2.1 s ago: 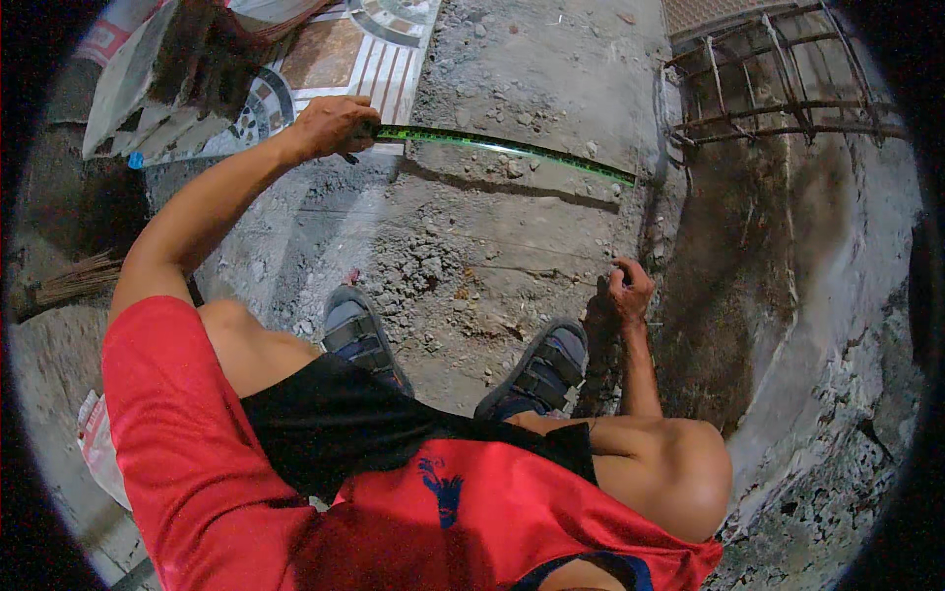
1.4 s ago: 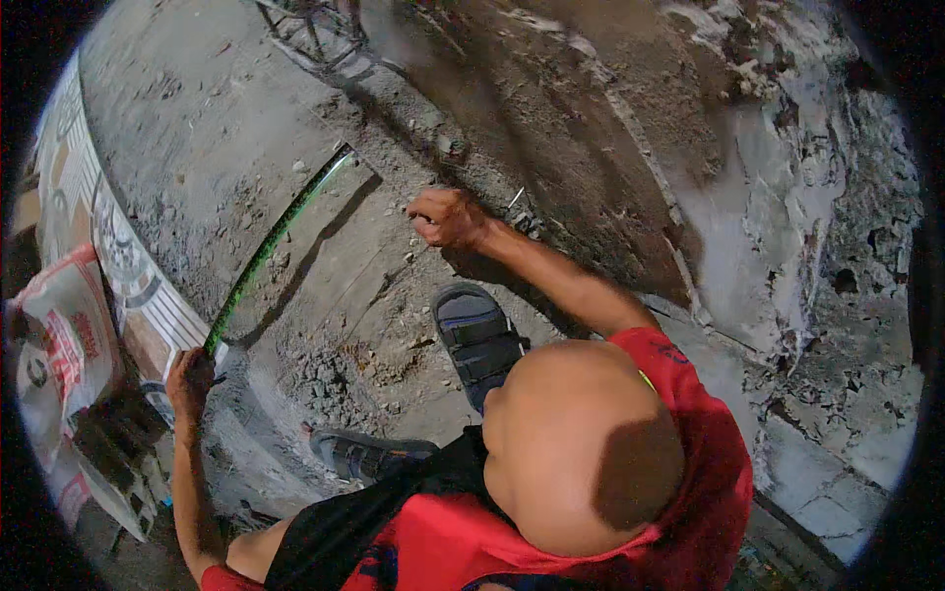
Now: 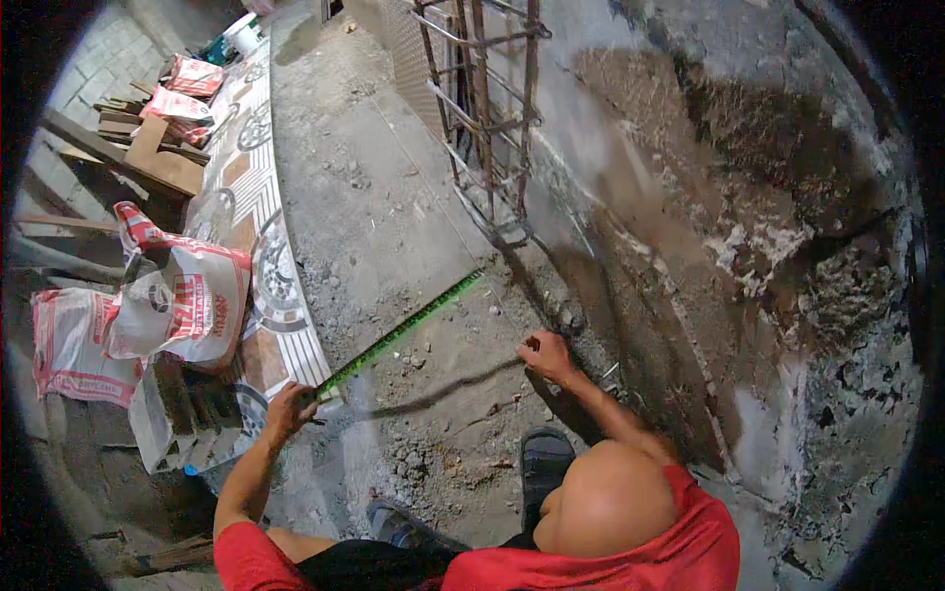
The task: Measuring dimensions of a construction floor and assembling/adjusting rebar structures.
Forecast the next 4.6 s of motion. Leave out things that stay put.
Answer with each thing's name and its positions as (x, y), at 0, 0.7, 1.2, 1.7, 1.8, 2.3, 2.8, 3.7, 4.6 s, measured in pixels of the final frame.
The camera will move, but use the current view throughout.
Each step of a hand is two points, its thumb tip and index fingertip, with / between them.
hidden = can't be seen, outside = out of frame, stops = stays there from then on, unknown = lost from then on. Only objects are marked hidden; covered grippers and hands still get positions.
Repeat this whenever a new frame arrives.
green tape measure: (391, 337) (297, 258) (245, 398) (101, 191) (132, 118) outside outside (271, 62) (289, 68)
left hand: (314, 405)/(310, 393) (299, 376)/(287, 363) (252, 563)/(267, 564) unknown
right hand: (519, 347)/(526, 344) (538, 338)/(540, 332) (554, 454)/(572, 450) (53, 286)/(69, 334) (74, 177)/(77, 215) outside outside (241, 66)/(241, 70) (233, 68)/(233, 72)

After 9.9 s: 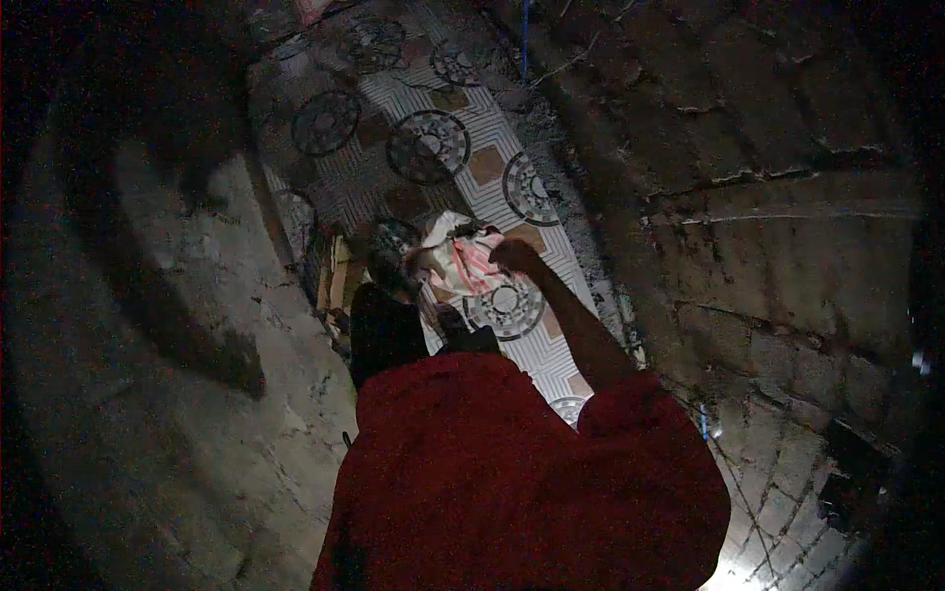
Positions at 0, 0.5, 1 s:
crumpled white and red cement sack: (459, 262) (405, 223) (411, 109)
left hand: (359, 462)/(359, 456) (206, 236)/(216, 234) (260, 52)/(266, 54)
right hand: (489, 270)/(484, 264) (449, 264)/(453, 262) (388, 122)/(394, 124)

